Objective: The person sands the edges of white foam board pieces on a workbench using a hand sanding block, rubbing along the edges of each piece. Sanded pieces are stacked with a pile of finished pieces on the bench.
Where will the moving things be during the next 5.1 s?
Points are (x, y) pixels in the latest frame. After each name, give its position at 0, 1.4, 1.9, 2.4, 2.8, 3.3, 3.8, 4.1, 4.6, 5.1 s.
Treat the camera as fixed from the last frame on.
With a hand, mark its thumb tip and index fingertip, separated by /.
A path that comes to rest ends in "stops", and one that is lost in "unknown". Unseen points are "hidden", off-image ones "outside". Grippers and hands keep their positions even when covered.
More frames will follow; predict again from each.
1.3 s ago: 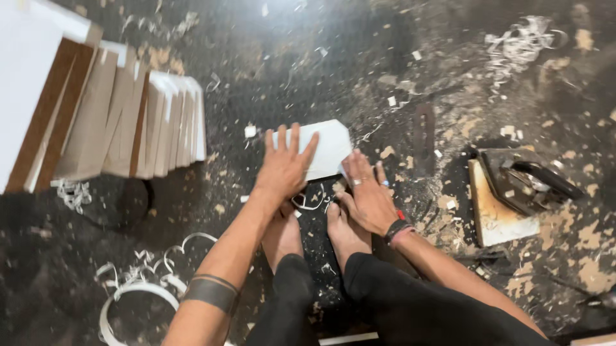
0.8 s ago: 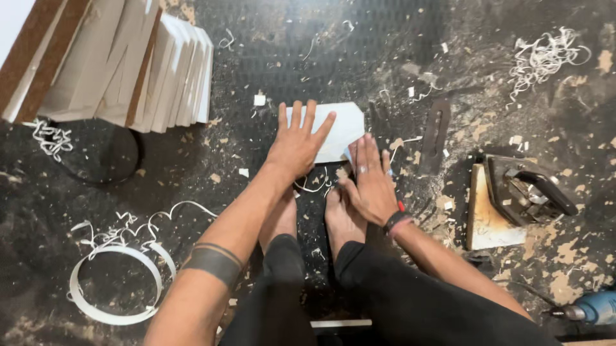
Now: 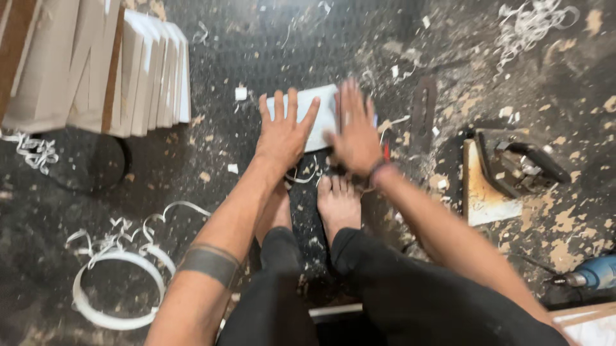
reddish sanding block: (348, 108) (360, 119) (353, 133) (345, 112) (341, 151) (340, 150) (339, 148) (317, 80) stops
left hand: (298, 131)/(316, 97) (304, 131)/(330, 101) (303, 130)/(326, 98) (297, 125)/(326, 111) (307, 172)/(304, 96) (310, 173)/(304, 97) (308, 173)/(302, 97) (308, 172)/(303, 99) stops
right hand: (325, 132)/(346, 88) (345, 136)/(347, 97) (333, 156)/(355, 115) (335, 129)/(339, 90) (331, 170)/(341, 132) (323, 174)/(335, 129) (326, 173)/(335, 128) (307, 108)/(317, 63) stops

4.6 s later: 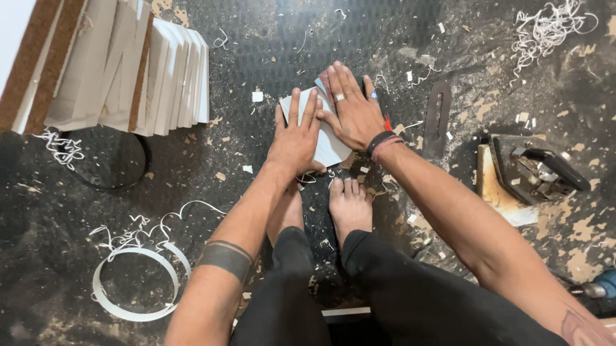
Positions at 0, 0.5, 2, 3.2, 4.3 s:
white board piece with cut corners: (320, 130) (319, 131) (209, 9) outside outside
reddish sanding block: (331, 86) (330, 88) (353, 117) hidden (360, 109)
left hand: (321, 174)/(316, 103) (320, 174)/(318, 106) (258, 126)/outside (242, 170)/(165, 62) (280, 169)/(278, 161)
right hand: (319, 112)/(332, 68) (317, 113)/(329, 68) (350, 137)/(357, 100) outside (327, 176)/(331, 167)

